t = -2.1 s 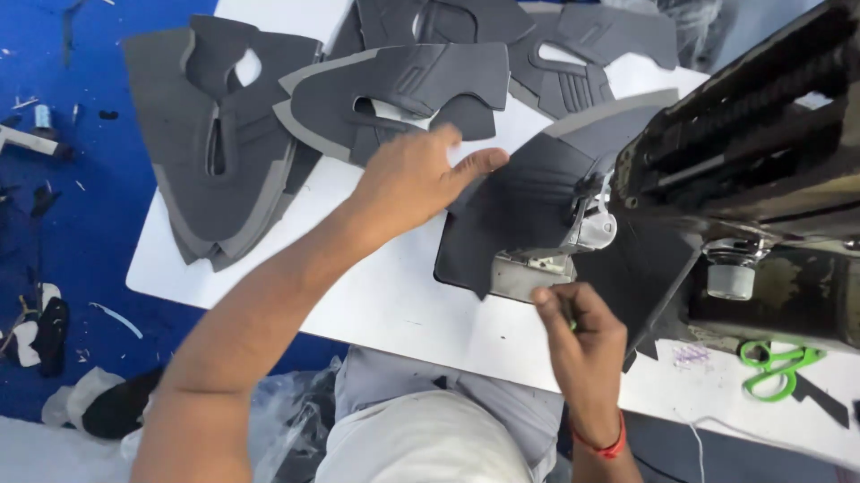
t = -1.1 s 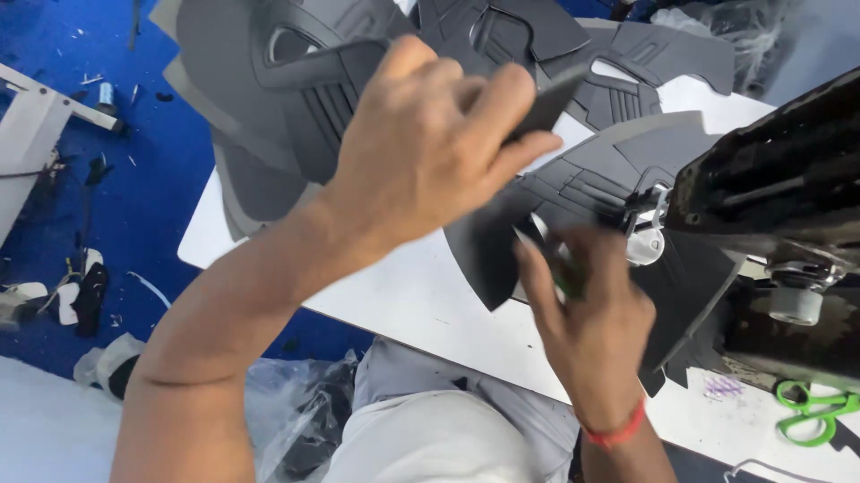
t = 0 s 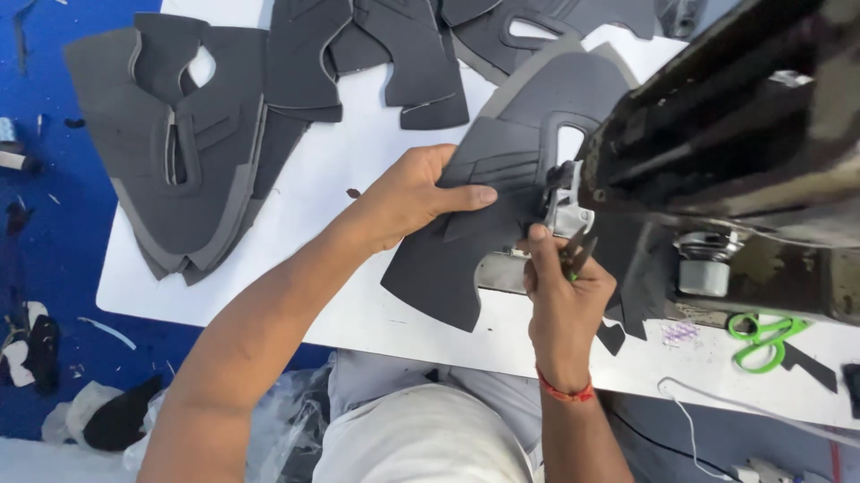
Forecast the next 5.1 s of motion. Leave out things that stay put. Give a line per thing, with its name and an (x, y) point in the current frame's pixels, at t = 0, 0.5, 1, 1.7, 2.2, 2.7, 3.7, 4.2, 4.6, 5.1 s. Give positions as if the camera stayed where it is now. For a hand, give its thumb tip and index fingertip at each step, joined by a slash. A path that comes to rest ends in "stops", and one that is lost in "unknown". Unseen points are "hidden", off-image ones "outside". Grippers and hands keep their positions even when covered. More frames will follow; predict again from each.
dark grey shoe upper: (524, 174) (490, 193) (486, 183) (483, 229) (475, 239) (494, 208) (503, 163) (491, 114) (509, 169) (509, 169)
green-handled thread snips: (578, 255) (548, 320) (527, 311) (628, 269) (611, 232) (578, 257) (628, 255) (598, 295) (582, 316) (582, 319)
left hand: (491, 200)/(498, 177) (489, 239)/(489, 220) (486, 234)/(486, 204) (528, 237)/(522, 204) (512, 234)/(505, 189) (509, 180)/(555, 140) (507, 195)/(515, 141) (509, 166)/(513, 109) (473, 185)/(445, 118) (451, 366)/(450, 355)
right hand: (541, 235)/(527, 243) (529, 308)/(547, 265) (509, 290)/(520, 247) (579, 264)/(607, 242) (555, 240)/(571, 209) (535, 243)/(582, 267) (585, 226)/(601, 219) (615, 235)/(605, 245) (564, 317)/(588, 297) (576, 329)/(595, 313)

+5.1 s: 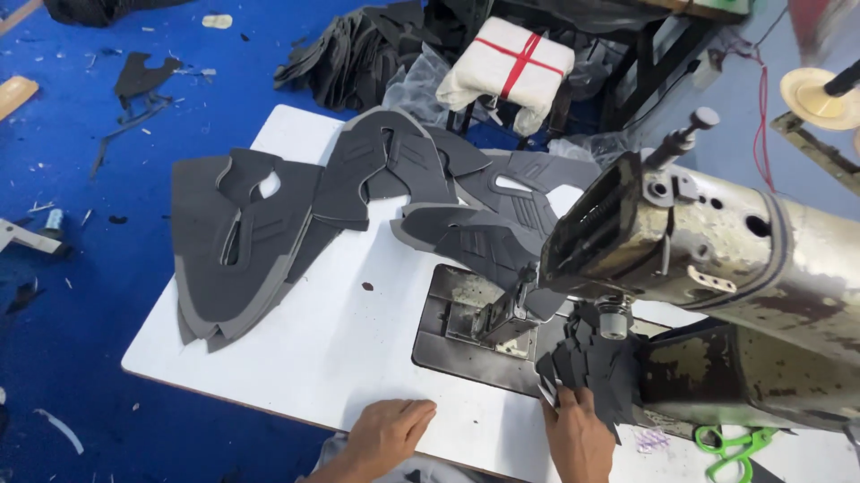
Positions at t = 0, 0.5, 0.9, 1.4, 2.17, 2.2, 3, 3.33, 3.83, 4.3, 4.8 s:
dark grey shoe upper: (239, 241) (239, 241) (239, 241) (239, 241) (239, 241) (239, 241) (239, 241) (239, 241) (239, 241) (263, 228) (248, 234)
green-handled thread snips: (550, 394) (557, 394) (597, 394) (588, 403) (528, 420) (528, 422) (572, 412) (571, 405) (557, 387) (544, 389) (555, 390)
small black fabric strip: hidden hidden (571, 380) (569, 382) (529, 387) (529, 389) (560, 378) (552, 378) (539, 360) (527, 360) (536, 363)
left hand: (430, 421)/(430, 411) (437, 418)/(433, 410) (431, 420)/(428, 411) (438, 418)/(431, 414) (494, 440)/(478, 434) (496, 445)/(480, 437) (422, 369)/(423, 358) (267, 179)/(265, 174) (263, 193)/(271, 185) (274, 191)/(277, 181) (67, 91)/(63, 86)
right hand: (545, 404)/(561, 390) (556, 400)/(564, 396) (586, 390)/(594, 386) (570, 391)/(564, 390) (530, 402)/(522, 399) (530, 404)/(521, 402) (559, 396)/(552, 394) (554, 390)/(549, 390) (542, 373)/(538, 376) (532, 375)/(530, 376) (539, 378)/(537, 379)

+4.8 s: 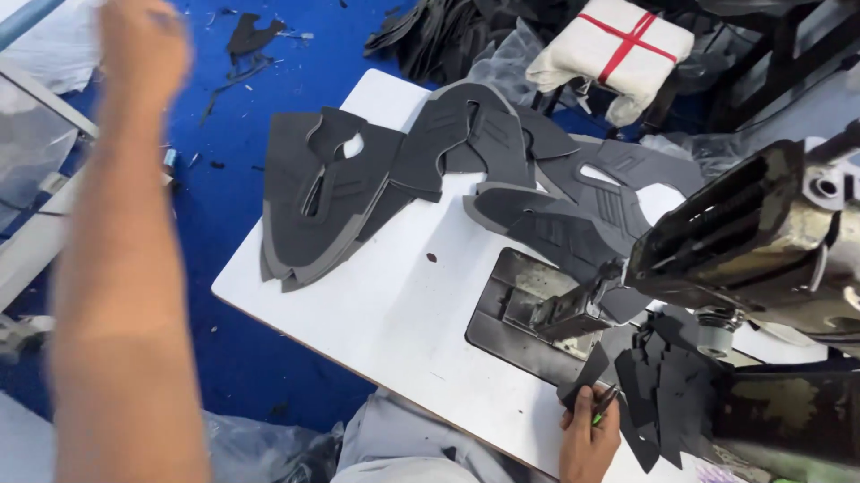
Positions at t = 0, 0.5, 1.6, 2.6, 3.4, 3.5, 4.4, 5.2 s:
dark grey shoe upper: (318, 192) (318, 192) (331, 177) (516, 390) (511, 385) (512, 386) (521, 390) (540, 332)
green-handled thread snips: (601, 407) (592, 399) (601, 398) (592, 453) (562, 436) (583, 439) (591, 409) (612, 336)
small black fabric strip: (585, 374) (574, 369) (585, 366) (552, 400) (539, 385) (544, 387) (543, 396) (565, 321)
right hand: (585, 390)/(582, 391) (578, 385)/(572, 389) (581, 381)/(577, 381) (552, 426)/(575, 418) (532, 410)/(548, 406) (549, 408)/(561, 402) (558, 391)/(578, 380) (561, 326)/(614, 333)

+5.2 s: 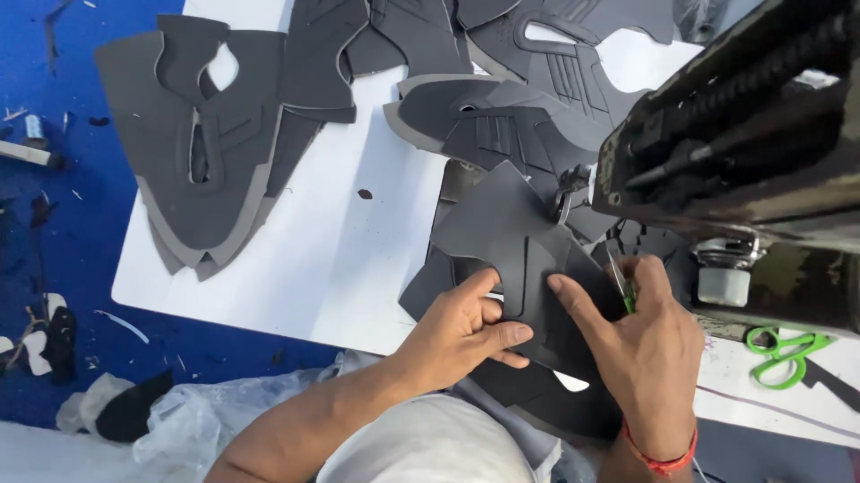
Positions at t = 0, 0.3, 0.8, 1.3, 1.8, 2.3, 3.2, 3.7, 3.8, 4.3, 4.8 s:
dark grey shoe upper: (504, 129) (504, 129) (504, 129) (504, 129) (504, 129) (504, 129) (504, 129) (504, 129) (452, 80) (372, 54) (259, 149)
dark grey shoe upper: (531, 295) (524, 271) (534, 279) (531, 258) (526, 227) (527, 213) (551, 199) (533, 206) stops
green-handled thread snips: (623, 286) (620, 265) (630, 257) (639, 263) (644, 234) hidden hidden hidden hidden (569, 327) (475, 212)
small black fabric strip: (562, 275) (558, 254) hidden hidden hidden hidden hidden hidden hidden hidden hidden
left hand: (524, 325)/(513, 305) (525, 310)/(504, 302) (530, 293)/(506, 286) (524, 278)/(521, 256) (524, 235)/(503, 229) (525, 199)/(501, 197) (537, 186)/(523, 171) (441, 135)/(436, 136) (421, 37)/(391, 82) (398, 79)/(390, 105) (386, 180)/(399, 176)
right hand: (557, 283)/(624, 278) (553, 266)/(618, 268) (562, 248)/(621, 232) (577, 248)/(629, 257) (620, 234)/(591, 205) (588, 173)/(594, 152) (623, 183)/(643, 157) (740, 286)/(678, 275) (673, 305)/(651, 296) (538, 315)/(567, 304) (467, 219)/(492, 222)

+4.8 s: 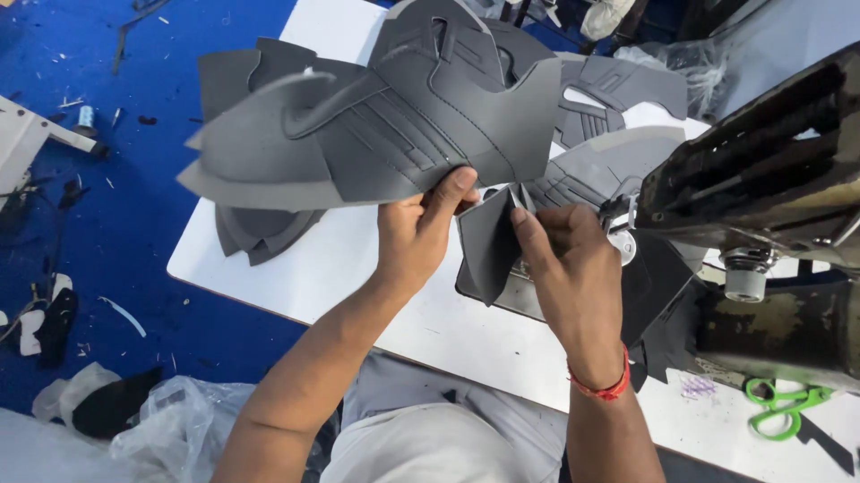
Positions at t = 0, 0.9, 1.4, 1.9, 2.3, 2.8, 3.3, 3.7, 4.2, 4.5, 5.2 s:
dark grey shoe upper: (383, 134) (374, 38) (458, 76) stops
dark grey shoe upper: (585, 208) (585, 208) (591, 208) (540, 215) (552, 212) (559, 210) (536, 248) (543, 237) (562, 226) (548, 211) (566, 182)
green-handled thread snips: (527, 215) (571, 321) (615, 282) (637, 347) (587, 323) (581, 318) (652, 268) (642, 261) (616, 294) (632, 327) (666, 279)
left hand: (465, 176)/(470, 178) (536, 173)/(515, 160) (541, 228)/(540, 216) (531, 283)/(532, 268) (537, 275)/(534, 262) (549, 206)/(550, 145) (563, 270)/(551, 234) (559, 242)/(567, 210) (571, 205)/(610, 157) (553, 276)/(552, 222) (571, 218)/(583, 185)
right hand: (522, 217)/(538, 226) (545, 293)/(540, 295) (587, 266)/(573, 281) (623, 315)/(633, 306) (569, 299)/(592, 267) (566, 293)/(586, 264) (605, 270)/(626, 240) (594, 264)/(620, 242) (589, 277)/(620, 302) (594, 310)/(612, 304) (630, 248)/(645, 244)

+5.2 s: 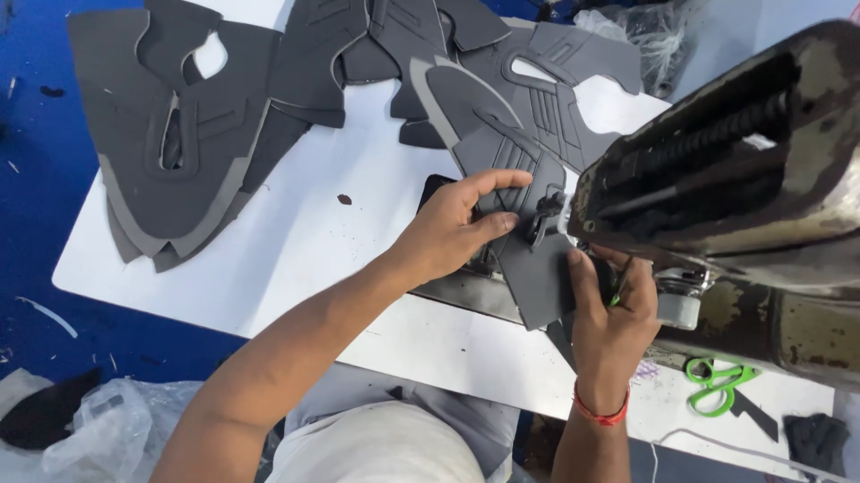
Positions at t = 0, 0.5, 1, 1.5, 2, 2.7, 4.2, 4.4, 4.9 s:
dark grey shoe upper: (511, 181) (500, 128) (483, 184) stops
dark grey shoe upper: (172, 134) (172, 134) (172, 134) (172, 134) (187, 161) (77, 191) (458, 392) (462, 392) (485, 383)
green-handled thread snips: (615, 288) (611, 309) (608, 324) (606, 336) (608, 337) (639, 385) (534, 412) (532, 407) (568, 385)
small black fabric strip: hidden hidden hidden hidden (582, 330) (594, 337) (498, 359) (498, 355) (513, 367)
left hand: (516, 222)/(531, 183) (521, 200)/(525, 152) (406, 226)/(409, 196) (204, 102)/(204, 87) (243, 170)/(217, 98) (137, 164)/(120, 141) (460, 359)/(473, 351) (472, 385)/(478, 348) (470, 383)/(476, 353)
right hand: (580, 254)/(596, 249) (590, 286)/(579, 282) (563, 369)/(573, 370) (594, 341)/(616, 325) (594, 342)/(618, 333) (614, 360)/(612, 365) (490, 388)/(502, 377) (491, 387)/(503, 373) (532, 369)/(551, 346)

